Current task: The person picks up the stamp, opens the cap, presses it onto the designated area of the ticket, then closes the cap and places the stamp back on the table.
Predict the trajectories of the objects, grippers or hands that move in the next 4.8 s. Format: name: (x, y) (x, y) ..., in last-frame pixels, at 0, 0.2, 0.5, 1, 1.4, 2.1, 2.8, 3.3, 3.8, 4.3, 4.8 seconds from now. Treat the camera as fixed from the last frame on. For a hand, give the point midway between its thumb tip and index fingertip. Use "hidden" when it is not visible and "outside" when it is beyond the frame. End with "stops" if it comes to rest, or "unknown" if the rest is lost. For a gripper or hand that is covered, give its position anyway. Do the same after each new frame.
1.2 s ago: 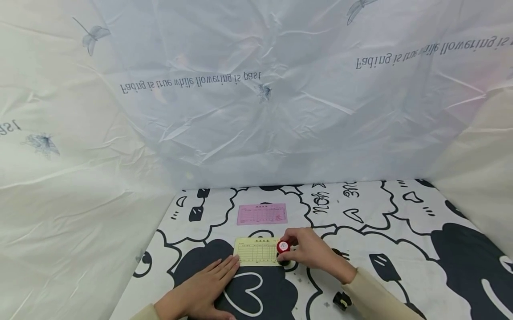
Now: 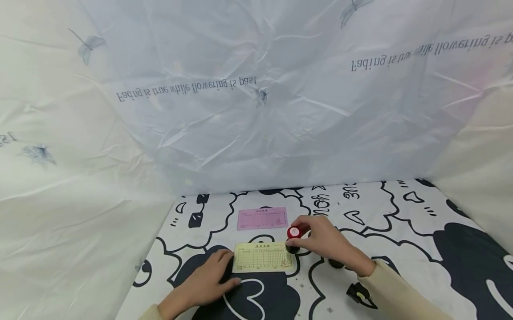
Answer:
red and black stamp: (293, 238) (295, 238) (296, 238) (297, 237) (298, 239) (301, 238) (302, 238) stops
yellow paper ticket: (263, 257) (263, 257) (263, 257) (262, 258) (262, 256) (260, 223) (260, 213) (263, 215) stops
left hand: (239, 272) (235, 265) (239, 261) (238, 260) (238, 253) (234, 224) (236, 214) (240, 217) stops
right hand: (290, 242) (292, 240) (293, 241) (293, 240) (294, 240) (298, 238) (300, 238) stops

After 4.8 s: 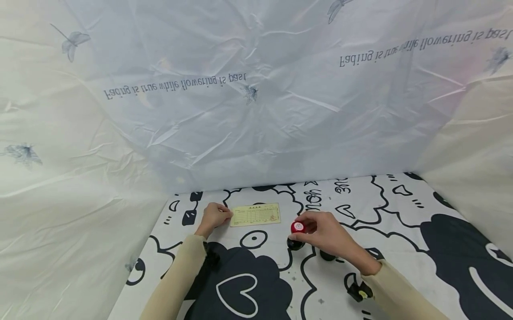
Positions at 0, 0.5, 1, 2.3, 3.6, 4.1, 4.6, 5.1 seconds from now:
red and black stamp: (297, 234) (308, 228) (335, 212) (363, 199) (324, 210) (319, 213) (316, 216) (315, 209)
round black stamp cap: (328, 254) (328, 254) (328, 254) (331, 257) (308, 223) (305, 222) (302, 223) (302, 217)
left hand: (230, 215) (243, 211) (280, 238) (338, 263) (307, 220) (306, 220) (303, 221) (300, 216)
right hand: (294, 233) (308, 227) (337, 210) (369, 196) (333, 207) (327, 211) (323, 216) (321, 206)

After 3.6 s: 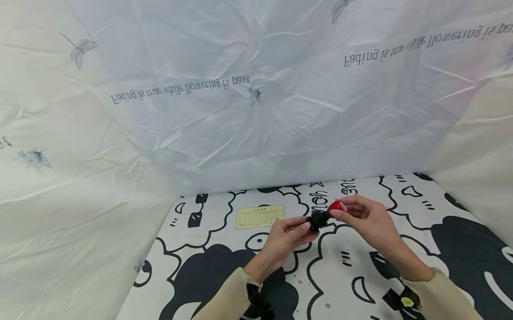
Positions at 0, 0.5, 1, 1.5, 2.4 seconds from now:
round black stamp cap: (313, 226) (310, 225) (307, 226) (307, 220) (327, 224)
left hand: (312, 223) (311, 222) (308, 224) (305, 218) (249, 218)
right hand: (338, 210) (333, 213) (329, 219) (326, 208) (328, 212)

